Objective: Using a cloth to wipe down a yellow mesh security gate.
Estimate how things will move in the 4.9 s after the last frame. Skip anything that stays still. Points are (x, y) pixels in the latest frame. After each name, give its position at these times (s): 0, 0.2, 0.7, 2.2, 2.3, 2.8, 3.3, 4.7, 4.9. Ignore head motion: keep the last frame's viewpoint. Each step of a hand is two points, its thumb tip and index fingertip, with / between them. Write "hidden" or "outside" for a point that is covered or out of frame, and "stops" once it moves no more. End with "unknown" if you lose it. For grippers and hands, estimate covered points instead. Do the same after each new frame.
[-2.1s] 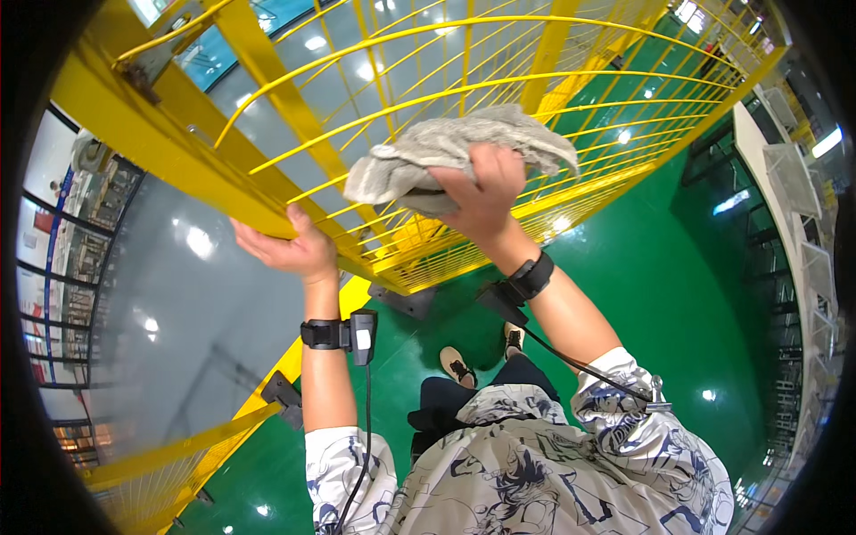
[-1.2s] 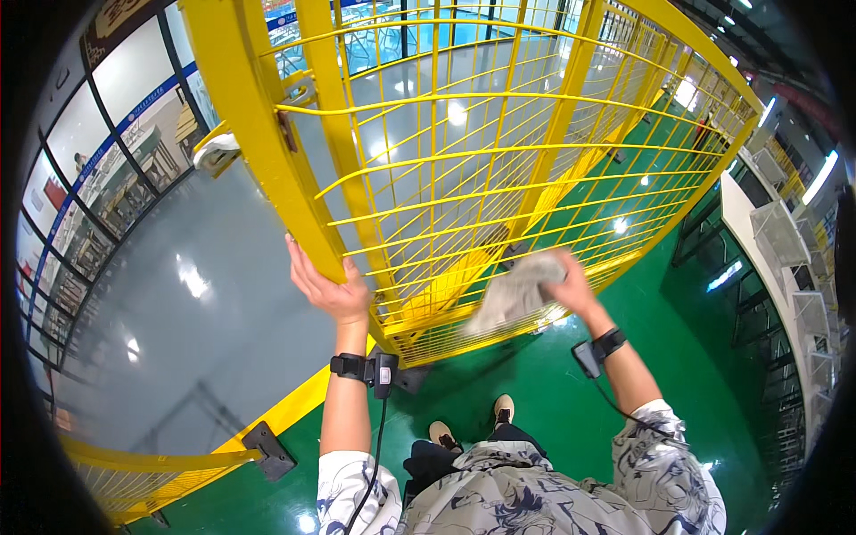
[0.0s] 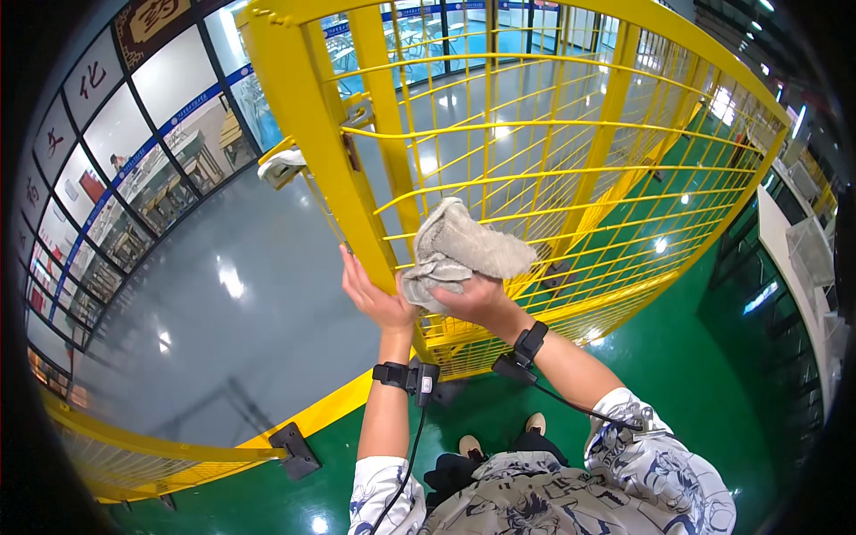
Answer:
grey cloth: (459, 254) (463, 267) (641, 318) (659, 352) (645, 413) (612, 492) (587, 511) (398, 455) (349, 423)
yellow mesh gate: (568, 247) (575, 249) (569, 258) (610, 300) (619, 328) (586, 476) (461, 519) (311, 341) (318, 324)
left hand: (404, 265)/(355, 250) (399, 267)/(352, 252) (363, 268)/(328, 260) (617, 314)/(610, 298) (634, 352)/(627, 323) (578, 526)/outside outside (182, 426)/(171, 433) (177, 404)/(166, 414)
right hand: (441, 282)/(431, 283) (444, 308)/(434, 301) (662, 308)/(663, 302) (678, 360)/(673, 329) (656, 413)/(648, 391) (618, 477)/(606, 477) (594, 485)/(578, 490) (413, 432)/(386, 425) (373, 408)/(341, 392)

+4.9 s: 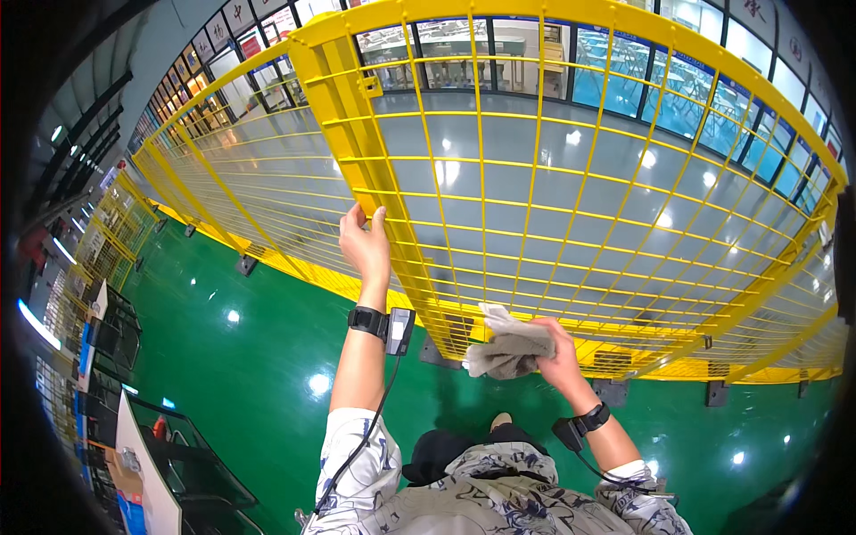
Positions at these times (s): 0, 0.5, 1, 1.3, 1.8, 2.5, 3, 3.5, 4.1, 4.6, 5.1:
grey cloth: (508, 345) (529, 264) (501, 57) (465, 85) (485, 132) (468, 194) (506, 42) (466, 60) (480, 58) (465, 50) (456, 60)
yellow mesh gate: (562, 261) (567, 248) (565, 234) (548, 228) (557, 230) (555, 237) (573, 251) (562, 223) (547, 218) (526, 214) (525, 214)
left hand: (380, 204)/(357, 200) (398, 187)/(329, 196) (443, 189)/(371, 190) (447, 189)/(384, 181) (451, 197)/(400, 180) (430, 202)/(379, 179) (425, 188)/(366, 162) (433, 171)/(370, 162) (436, 173)/(376, 161) (448, 172)/(390, 157) (450, 168)/(394, 155)
right hand: (535, 352)/(531, 320) (554, 273)/(552, 244) (530, 48)/outside (449, 74)/(469, 26) (478, 153)/(469, 136) (500, 211)/(496, 172) outside (435, 19)/(435, 12) (473, 46)/(445, 16) (463, 18)/outside (437, 40)/(437, 17)

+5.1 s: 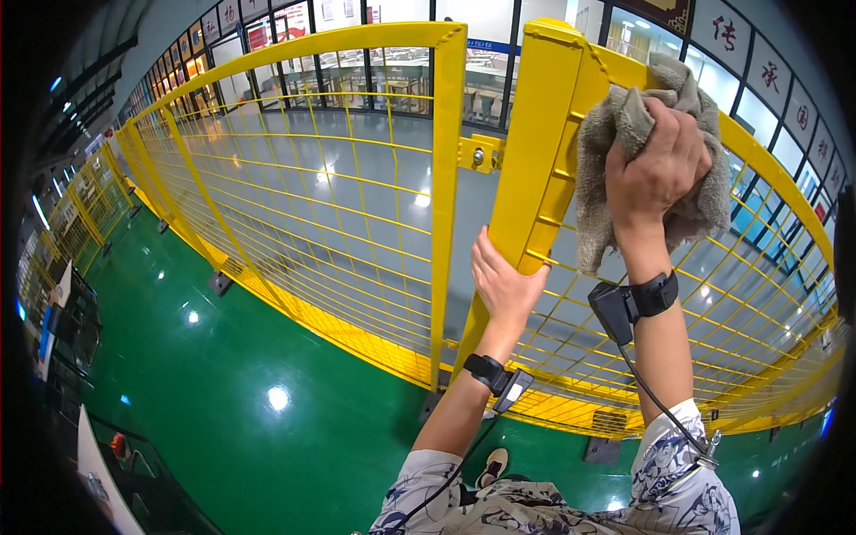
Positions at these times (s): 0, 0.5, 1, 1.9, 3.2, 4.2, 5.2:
grey cloth: (649, 158) (568, 284) (704, 225) (749, 137) (773, 210) (649, 256) (761, 212)
yellow mesh gate: (629, 321) (639, 324) (643, 317) (656, 336) (638, 335) (634, 323) (642, 345)
left hand: (540, 249)/(483, 223) (516, 262)/(460, 228) (496, 275)/(427, 234) (522, 265)/(458, 232) (526, 270)/(468, 233) (524, 262)/(464, 232) (524, 278)/(462, 241)
right hand: (625, 118)/(645, 94) (527, 307)/(525, 301) (682, 252)/(738, 219) (756, 150)/(799, 139) (747, 230)/(783, 207) (615, 290)/(631, 267) (709, 227)/(730, 203)

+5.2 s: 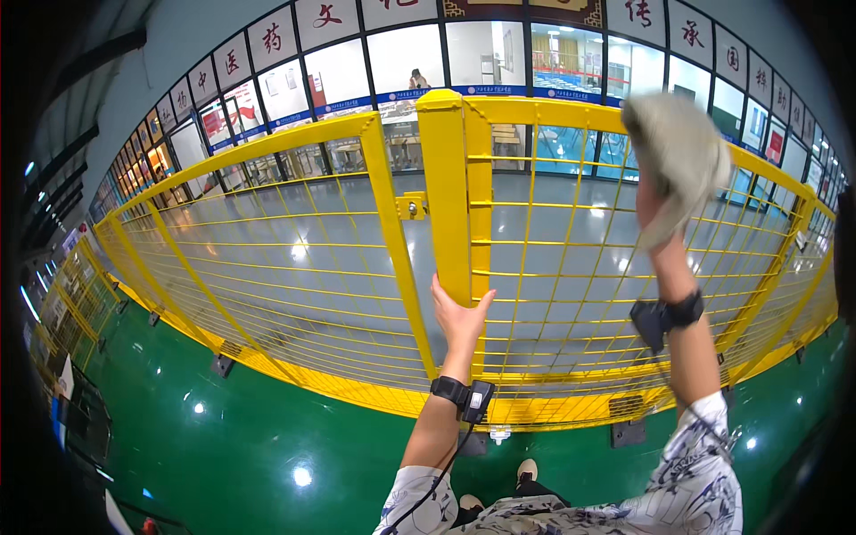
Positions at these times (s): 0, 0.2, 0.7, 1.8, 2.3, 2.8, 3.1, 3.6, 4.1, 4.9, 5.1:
grey cloth: (675, 160) (571, 75) (524, 133) (648, 196) (609, 251) (568, 300) (544, 325) (547, 391) (576, 396) (695, 177) (690, 198)
yellow mesh gate: (615, 314) (615, 309) (607, 308) (581, 333) (579, 332) (596, 352) (594, 351) (618, 346) (589, 363) (584, 349) (605, 341)
left hand: (493, 287)/(434, 270) (501, 287)/(443, 268) (494, 287)/(438, 270) (485, 332)/(425, 277) (496, 319)/(424, 266) (493, 298)/(438, 275) (480, 297)/(435, 275) (427, 310)/(388, 299) (378, 322)/(349, 306) (402, 291)/(362, 291) (412, 296)/(371, 301)
right hand: (631, 193)/(645, 166) (566, 91)/(578, 68) (496, 197)/(496, 153) (649, 219)/(653, 194) unknown

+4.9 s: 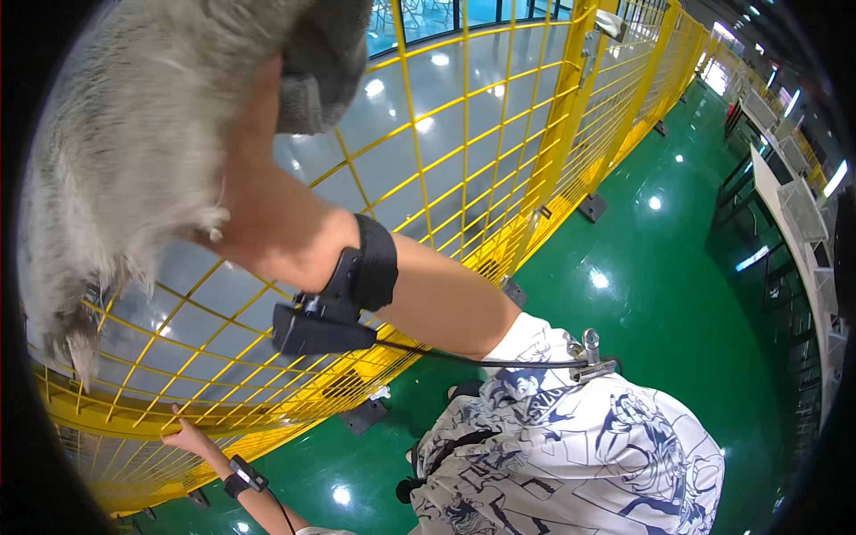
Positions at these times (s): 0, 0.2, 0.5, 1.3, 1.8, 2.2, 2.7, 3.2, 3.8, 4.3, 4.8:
grey cloth: (154, 140) (218, 141) (229, 280) (344, 310) (539, 9) (423, 87) (422, 215) (444, 2) (399, 46) (356, 242) (503, 145)
yellow mesh gate: (368, 294) (380, 274) (380, 257) (355, 294) (365, 301) (360, 314) (349, 320) (355, 304) (343, 319) (367, 292) (375, 274)
left hand: (171, 399)/(160, 418) (177, 399)/(168, 422) (184, 389)/(173, 417) (194, 383)/(176, 413) (180, 398)/(169, 426) (185, 399)/(174, 428) (183, 397)/(169, 424) (185, 394)/(171, 422) (184, 388)/(170, 420) (187, 386)/(171, 415) (182, 411)/(179, 426)
right hand: (219, 239)/(187, 207) (265, 256)/(230, 226) (281, 319)/(249, 300) (370, 327)/(346, 305) (446, 16)/outside (427, 143)/(418, 107) (430, 244)/(417, 220) outside (334, 20)/outside (373, 267)/(363, 236) (480, 183)/(486, 148)

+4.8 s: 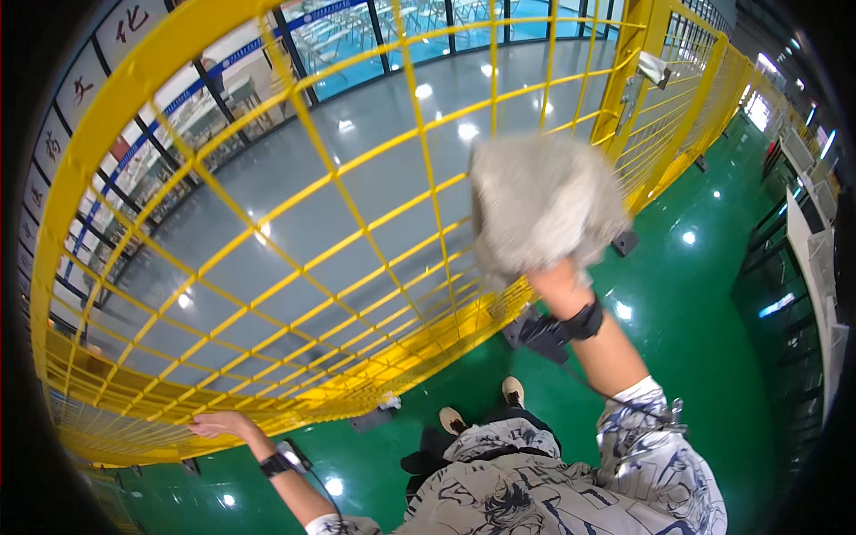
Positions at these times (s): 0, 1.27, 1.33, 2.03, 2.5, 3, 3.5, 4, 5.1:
grey cloth: (542, 203) (474, 316) (477, 312) (524, 216) (573, 194) (587, 47) (513, 128) (620, 93) (646, 54)
yellow mesh gate: (395, 308) (385, 325) (380, 334) (383, 306) (383, 306) (383, 306) (383, 306) (412, 284) (403, 283)
left hand: (189, 411)/(184, 421) (196, 424)/(185, 430) (198, 423)/(186, 431) outside/(478, 533) (491, 499)/(496, 496) (496, 476)/(500, 479) (451, 428)/(446, 430) (382, 275)/(323, 304) (375, 286)/(329, 295)
right hand: (511, 241)/(522, 207) (455, 316)/(443, 308) (455, 309)/(444, 301) (503, 237)/(497, 215) (541, 195)/(556, 156) (578, 36)/(551, 11) (532, 170)/(523, 157) (627, 107)/(621, 95) (623, 57)/(610, 24)

